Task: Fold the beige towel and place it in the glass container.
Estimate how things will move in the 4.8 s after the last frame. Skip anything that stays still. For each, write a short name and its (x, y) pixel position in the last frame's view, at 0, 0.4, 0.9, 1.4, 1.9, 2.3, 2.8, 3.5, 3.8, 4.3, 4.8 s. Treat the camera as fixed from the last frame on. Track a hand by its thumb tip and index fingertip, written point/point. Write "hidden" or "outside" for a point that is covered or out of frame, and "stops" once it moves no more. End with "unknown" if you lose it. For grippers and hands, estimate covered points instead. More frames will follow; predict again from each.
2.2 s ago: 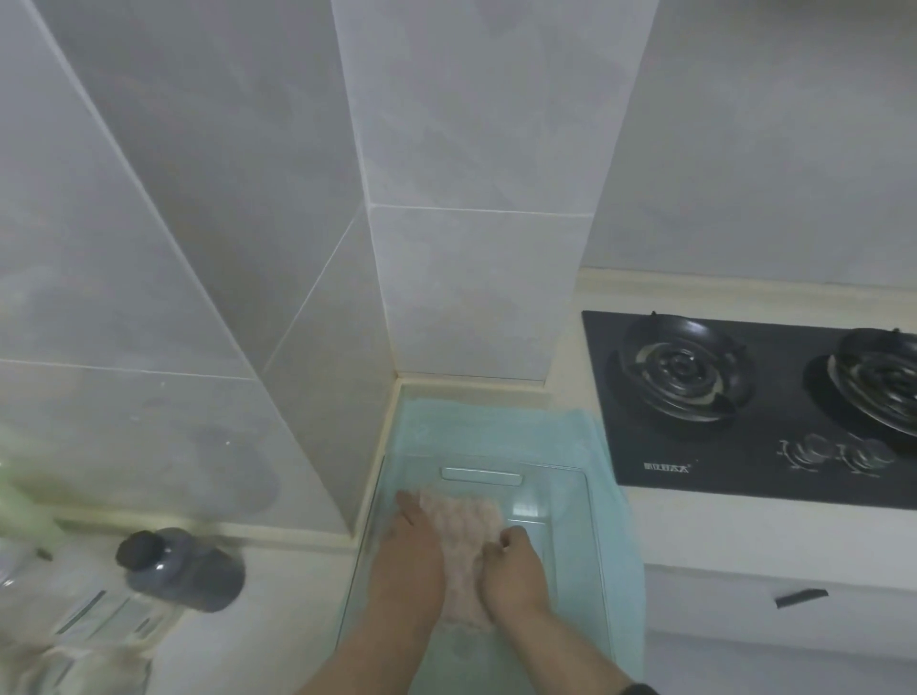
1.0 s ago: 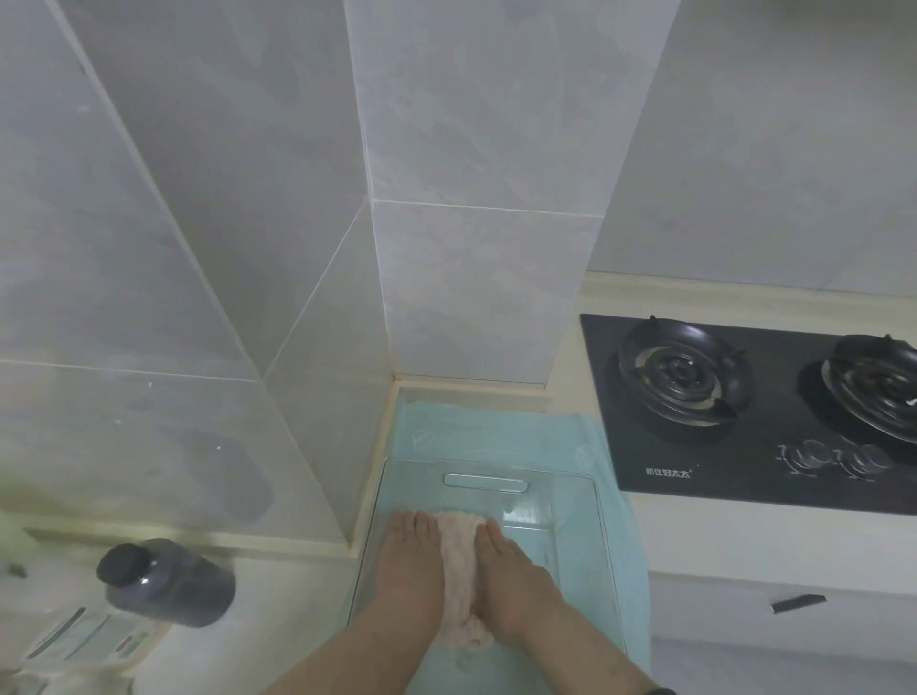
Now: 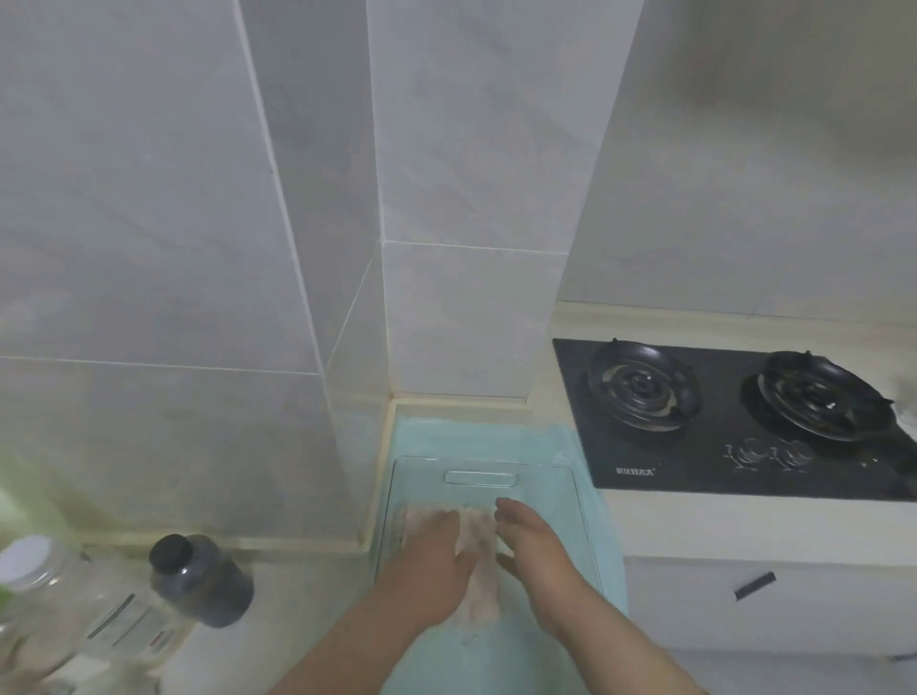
left hand: (473, 536)/(457, 503) (373, 442)/(406, 411) outside/(240, 650) unknown
right hand: (496, 533)/(487, 506) (499, 441)/(491, 430) (579, 577)/(486, 489) unknown

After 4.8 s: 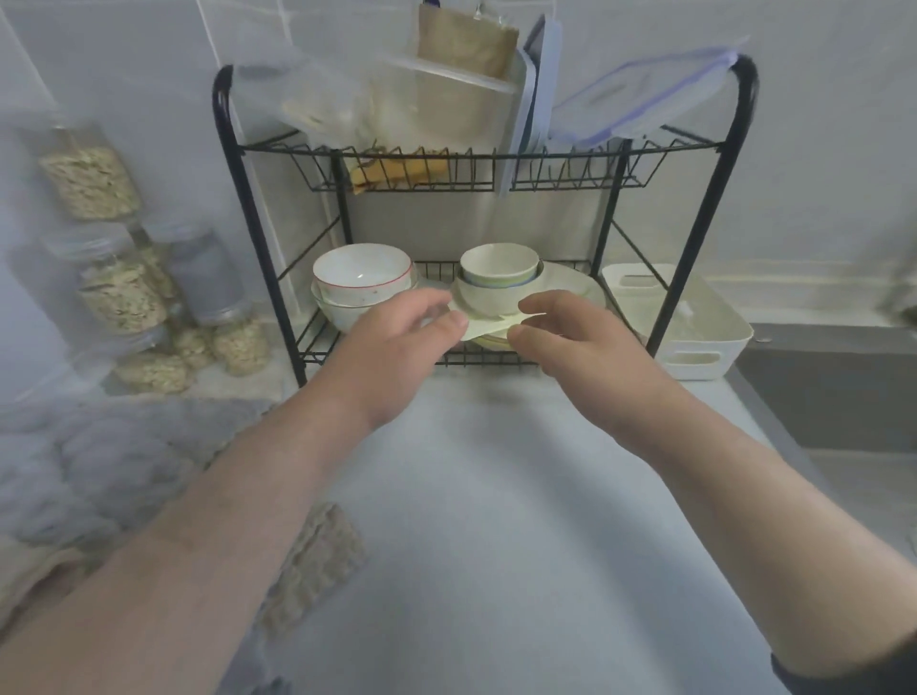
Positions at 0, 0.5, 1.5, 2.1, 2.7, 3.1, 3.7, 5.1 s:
beige textured towel: (36, 576) (36, 576) (92, 607) (52, 514) (533, 460) (561, 528) (562, 527) (577, 614)
left hand: (465, 313)/(464, 291) (380, 390)/(410, 374) outside outside (104, 198)/(4, 33) (464, 424)/(473, 413) (457, 412)/(460, 411) outside
right hand: (509, 324)/(513, 299) (456, 429)/(466, 379) outside (8, 280)/outside unknown

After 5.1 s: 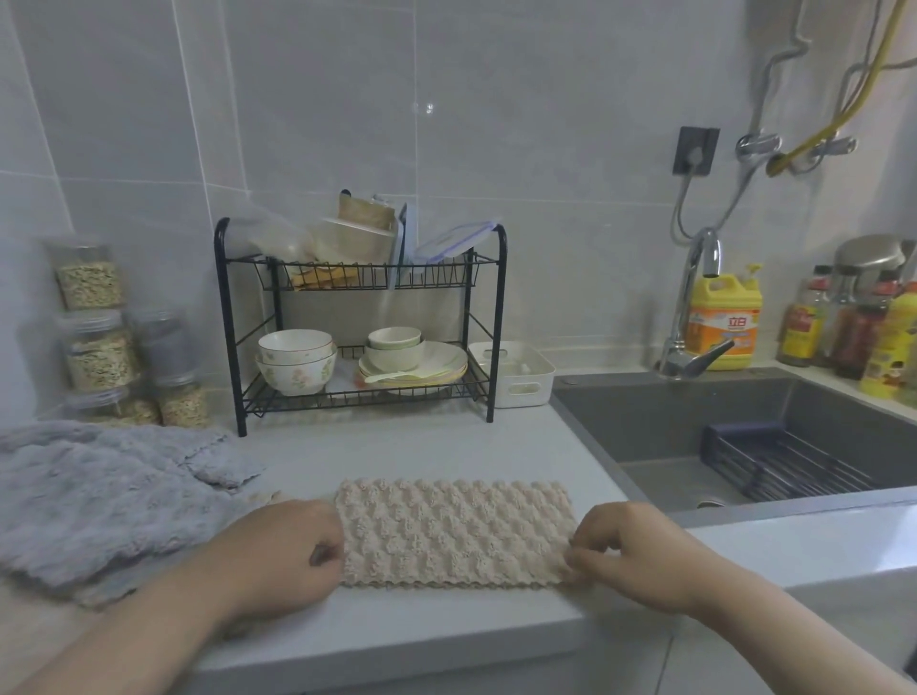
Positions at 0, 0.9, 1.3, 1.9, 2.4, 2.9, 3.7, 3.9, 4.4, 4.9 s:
beige textured towel: (456, 533) (466, 510) (463, 506) (401, 511) (381, 509) (383, 519) (383, 513) (387, 514) (399, 481) (428, 433)
left hand: (337, 554)/(332, 569) (435, 520)/(447, 479) (438, 523)/(448, 484) (380, 417)/(398, 454) (343, 495)/(337, 486) (368, 514)/(374, 475) (332, 486)/(315, 484) (338, 499)/(331, 487) (367, 472)/(364, 465) (396, 412)/(392, 398)
right hand: (567, 552)/(576, 570) (542, 473)/(561, 487) (522, 466)/(523, 452) (388, 441)/(398, 424) (411, 460)/(392, 456) (400, 479)/(396, 474) (432, 474)/(448, 489) (414, 479)/(442, 475) (422, 459)/(424, 431) (465, 413)/(467, 403)

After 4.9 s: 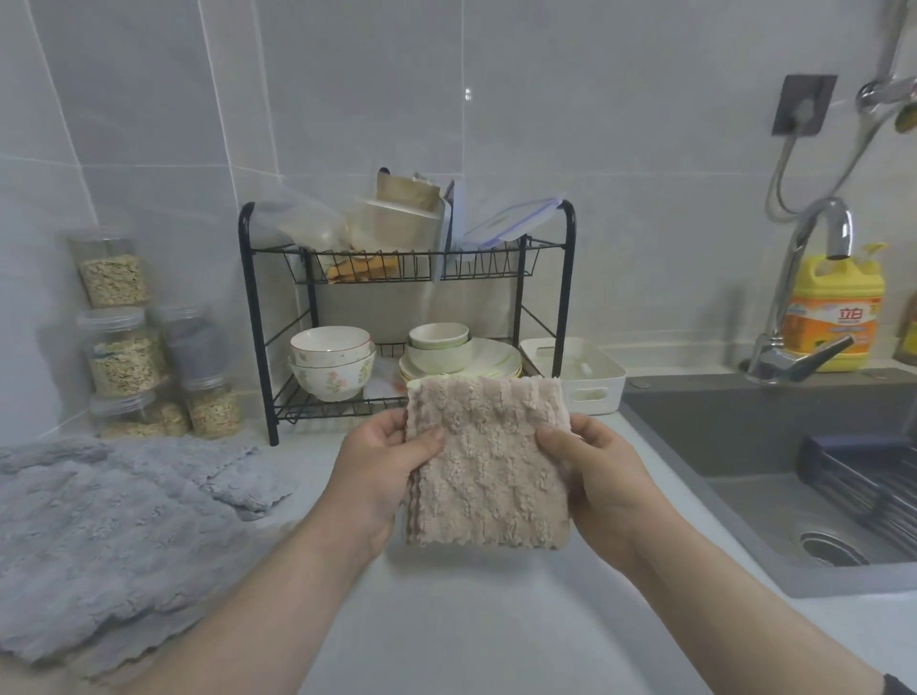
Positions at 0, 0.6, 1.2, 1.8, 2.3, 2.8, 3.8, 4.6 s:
beige textured towel: (487, 461) (565, 245) outside hidden hidden hidden hidden hidden
left hand: (447, 435)/(443, 418) (517, 248)/(514, 227) outside unknown
right hand: (533, 438)/(533, 423) (604, 231)/(621, 224) outside unknown

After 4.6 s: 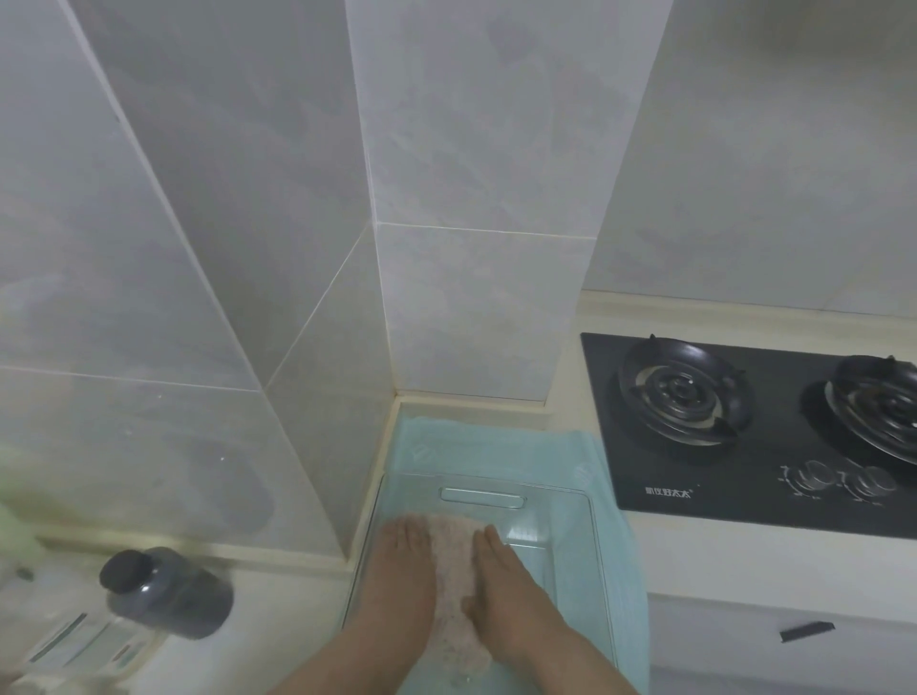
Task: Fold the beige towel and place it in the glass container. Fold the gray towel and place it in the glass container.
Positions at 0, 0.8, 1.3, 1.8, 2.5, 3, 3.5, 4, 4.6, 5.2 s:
left hand: (420, 556)/(422, 506) (459, 598)/(442, 527) (455, 583)/(440, 516) (319, 566)/(340, 519) unknown
right hand: (468, 594)/(479, 521) (484, 564)/(454, 582) (507, 560)/(482, 552) (492, 550)/(476, 515) unknown

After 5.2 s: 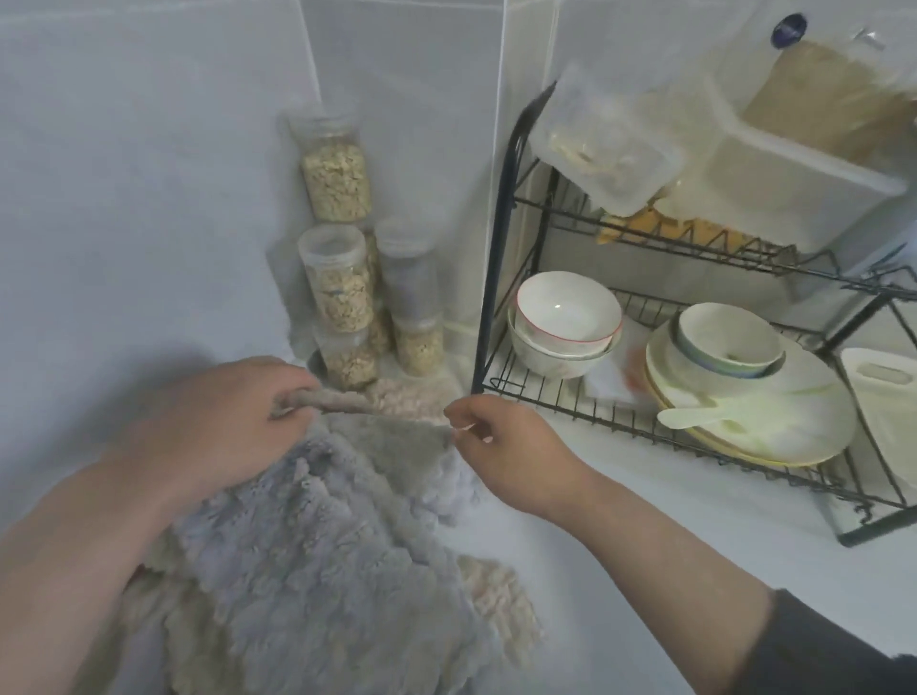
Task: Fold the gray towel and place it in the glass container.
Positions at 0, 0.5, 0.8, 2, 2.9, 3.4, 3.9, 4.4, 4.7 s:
gray textured towel: (337, 537) (343, 545) (338, 549) outside outside outside outside (719, 629) (718, 630)
left hand: (318, 402)/(328, 394) (330, 448)/(320, 462) (288, 418)/(311, 409) (797, 183)/(729, 201) (885, 352)/(896, 303) outside (636, 653)/(594, 641) (605, 528)/(624, 510) (595, 534)/(615, 525)
right hand: (457, 427)/(440, 412) (463, 445)/(452, 448) (522, 420)/(500, 439) (724, 576)/(750, 552) outside outside outside (915, 646)/(890, 634) (909, 649)/(882, 640)

